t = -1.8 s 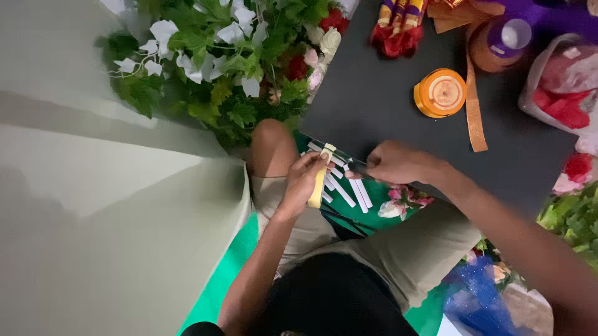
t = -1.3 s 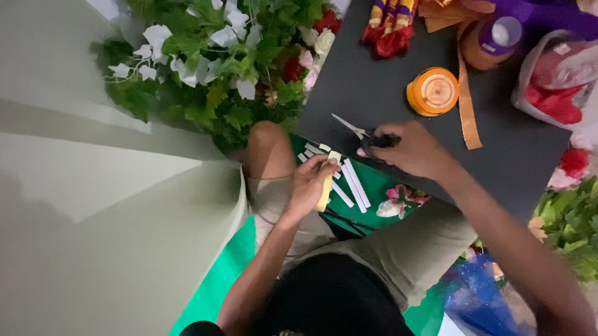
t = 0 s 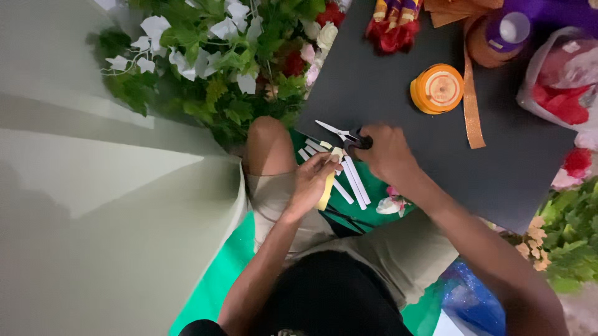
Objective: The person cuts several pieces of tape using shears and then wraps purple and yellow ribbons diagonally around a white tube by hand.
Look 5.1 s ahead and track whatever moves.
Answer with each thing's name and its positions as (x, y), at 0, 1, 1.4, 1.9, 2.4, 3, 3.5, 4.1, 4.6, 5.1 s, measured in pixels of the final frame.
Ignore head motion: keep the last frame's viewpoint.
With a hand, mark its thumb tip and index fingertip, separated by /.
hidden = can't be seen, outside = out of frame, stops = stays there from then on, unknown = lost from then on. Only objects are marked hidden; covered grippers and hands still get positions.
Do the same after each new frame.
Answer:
black-handled scissors: (347, 136) (374, 172) (362, 168) (364, 167) (363, 167) (364, 168) (366, 176) (367, 142) (358, 141) (364, 143)
roll of yellow masking tape: (327, 187) (329, 187) (329, 187) (328, 187) (328, 187) (327, 187) (327, 195) (340, 192) stops
left hand: (338, 161)/(339, 156) (339, 157)/(340, 160) (338, 157)/(340, 160) (337, 158)/(339, 161) (337, 157)/(339, 160) (337, 157)/(338, 159) (339, 166)/(340, 167) (352, 163)/(352, 162) stops
right hand: (354, 145)/(360, 133) (373, 180)/(387, 198) (360, 183)/(386, 196) (363, 182)/(381, 195) (366, 179)/(383, 194) (365, 173)/(386, 186) (375, 183)/(389, 191) (368, 156)/(375, 144) (358, 153)/(371, 143) (365, 155)/(376, 145)

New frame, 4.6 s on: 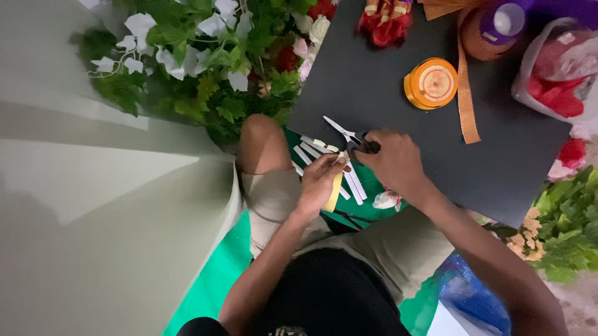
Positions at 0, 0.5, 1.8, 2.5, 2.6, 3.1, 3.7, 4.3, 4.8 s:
black-handled scissors: (352, 138) (358, 140) (378, 177) (370, 173) (371, 173) (375, 178) (382, 147) (367, 143) (371, 146)
roll of yellow masking tape: (334, 189) (332, 190) (334, 190) (333, 190) (333, 190) (330, 194) (347, 194) stops
left hand: (345, 160)/(346, 160) (343, 159)/(346, 159) (344, 160)/(347, 162) (343, 160)/(347, 162) (344, 160)/(347, 163) (342, 165)/(344, 168) (359, 164)/(362, 164) stops
right hand: (353, 150)/(365, 139) (359, 152)/(370, 142) (372, 180)/(390, 198) (375, 177)/(384, 193) (370, 181)/(386, 196) (379, 184)/(386, 190) (382, 158)/(390, 156) (370, 158)/(381, 151) (373, 159)/(386, 153)

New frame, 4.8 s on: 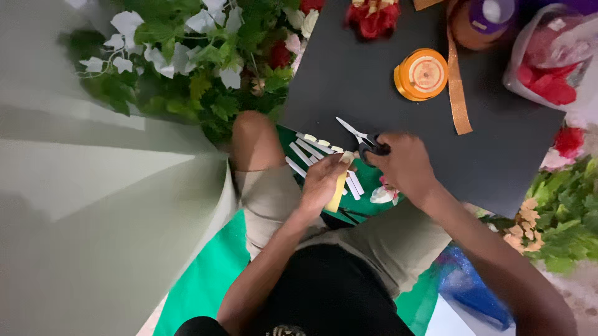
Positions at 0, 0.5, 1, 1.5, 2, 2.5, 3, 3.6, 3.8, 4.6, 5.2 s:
black-handled scissors: (363, 140) (388, 173) (387, 177) (378, 175) (379, 175) (380, 174) (379, 177) (377, 145) (374, 144) (375, 146) (397, 168)
roll of yellow masking tape: (336, 189) (336, 191) (336, 191) (336, 190) (336, 190) (336, 191) (336, 199) (350, 196) stops
left hand: (349, 158)/(351, 158) (348, 160)/(352, 162) (349, 161)/(351, 164) (349, 160)/(351, 165) (348, 160)/(351, 164) (349, 160)/(352, 164) (351, 168)/(353, 173) (361, 168)/(364, 169) stops
right hand: (366, 153)/(379, 147) (387, 183)/(395, 187) (385, 178)/(399, 199) (378, 175)/(393, 193) (377, 176)/(393, 193) (382, 179)/(398, 189) (383, 181)/(397, 192) (378, 154)/(389, 143) (374, 156)/(388, 142) (379, 158)/(392, 142) (402, 181)/(404, 165)

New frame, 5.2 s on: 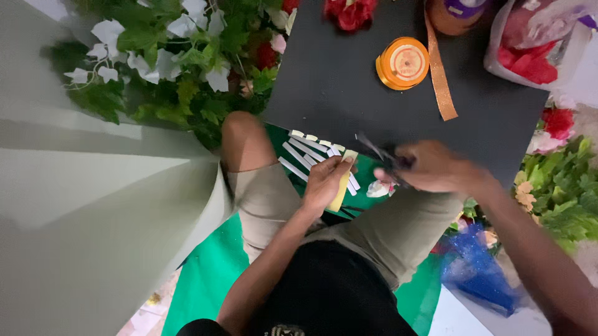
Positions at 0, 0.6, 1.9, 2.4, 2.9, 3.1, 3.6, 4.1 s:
black-handled scissors: (386, 158) (383, 171) (382, 168) (379, 169) (376, 176) (389, 170) (379, 141) (374, 140)
roll of yellow masking tape: (339, 189) (339, 188) (339, 188) (334, 198) (336, 202) (342, 200) (356, 191) (357, 190)
left hand: (350, 157)/(354, 163) (354, 155)/(356, 163) (353, 158)/(355, 163) (348, 169)/(352, 171) (348, 174)/(354, 178) (359, 171)/(363, 174) (371, 161)/(372, 167) (364, 162)/(365, 167)
right hand: (391, 169)/(392, 154) (384, 177)/(398, 191) (381, 171)/(404, 178) (382, 177)/(403, 182) (370, 187)/(388, 186) (392, 176)/(389, 169) (378, 154)/(393, 140) (371, 154)/(392, 138)

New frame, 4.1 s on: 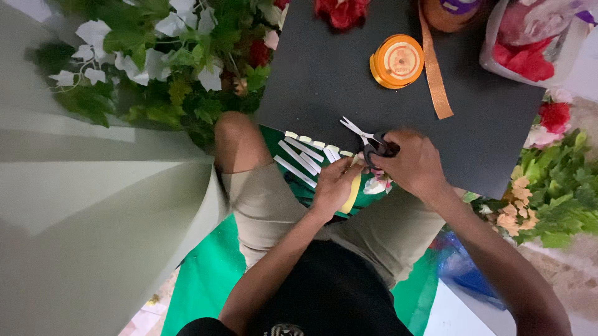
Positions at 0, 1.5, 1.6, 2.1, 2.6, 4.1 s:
black-handled scissors: (369, 140) (374, 139) (376, 139) (406, 187) (392, 177) (390, 174)
right hand: (366, 154)/(387, 138) (378, 152)/(391, 138) (378, 152)/(392, 139) (391, 195)/(434, 202) (386, 181)/(407, 196) (389, 182)/(409, 198)

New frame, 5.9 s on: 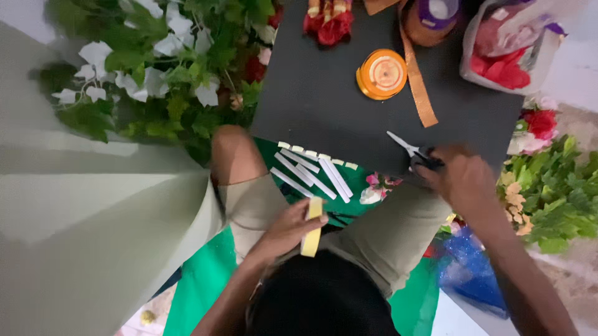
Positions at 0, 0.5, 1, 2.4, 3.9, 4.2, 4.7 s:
black-handled scissors: (417, 154) (424, 149) (426, 94) stops
roll of yellow masking tape: (312, 227) (290, 90) (290, 86) (277, 80) stops
white tube: (340, 178) (340, 178) (340, 178) (359, 182) (328, 185) (314, 162) (309, 171)
left hand: (327, 220)/(328, 204) (306, 96)/(290, 62) (317, 88)/(294, 45) (293, 214)/(288, 208) (282, 173)/(303, 171) (278, 125)/(305, 150) (306, 147)/(323, 177)
right hand: (418, 171)/(431, 155) (418, 166)/(437, 157) (406, 114)/(423, 106) (350, 193)/(353, 187) (356, 221)/(362, 233) (386, 130)/(382, 130) outside

